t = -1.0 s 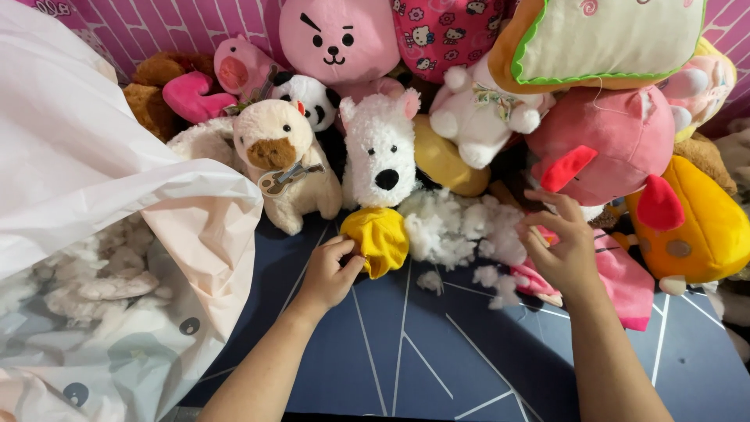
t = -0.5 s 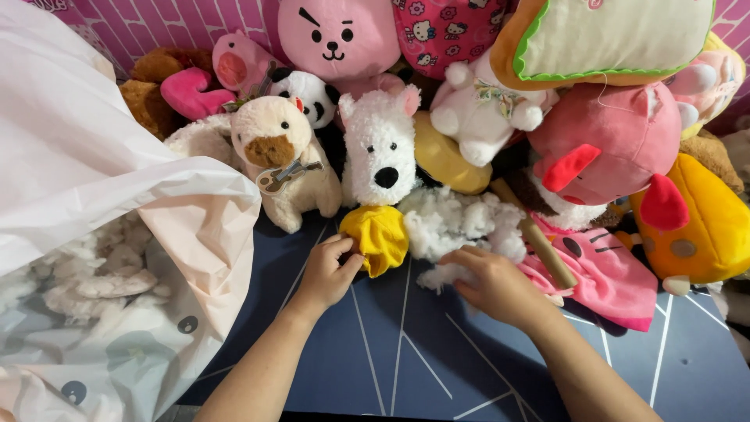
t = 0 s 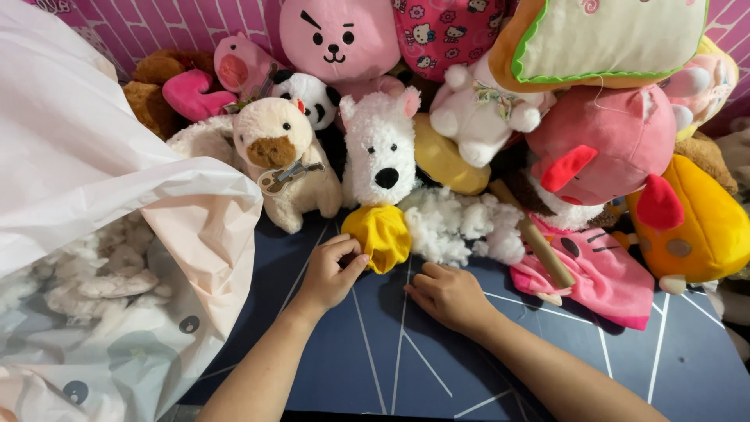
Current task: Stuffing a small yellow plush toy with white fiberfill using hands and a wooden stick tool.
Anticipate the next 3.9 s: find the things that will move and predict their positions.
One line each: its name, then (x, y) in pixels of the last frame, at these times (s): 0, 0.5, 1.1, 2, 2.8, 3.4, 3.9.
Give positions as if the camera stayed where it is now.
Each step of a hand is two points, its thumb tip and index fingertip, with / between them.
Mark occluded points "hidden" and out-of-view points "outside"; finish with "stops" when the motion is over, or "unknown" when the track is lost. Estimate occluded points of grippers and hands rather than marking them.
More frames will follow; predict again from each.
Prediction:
small clump of white fiberfill: (435, 284) (423, 293) (424, 288) (391, 267) (385, 248) (386, 245) (379, 240)
left hand: (368, 253)/(359, 267) (371, 254)/(362, 268) (370, 255)/(360, 267) (379, 252)/(361, 271) (373, 251)/(371, 269) (371, 254)/(367, 272) (365, 248)/(362, 249)
right hand: (409, 290)/(429, 296) (427, 277)/(418, 266) (443, 340)/(398, 283) (393, 277)/(384, 266) (387, 268)/(382, 266) (393, 265)/(381, 260) (383, 256)/(386, 253)

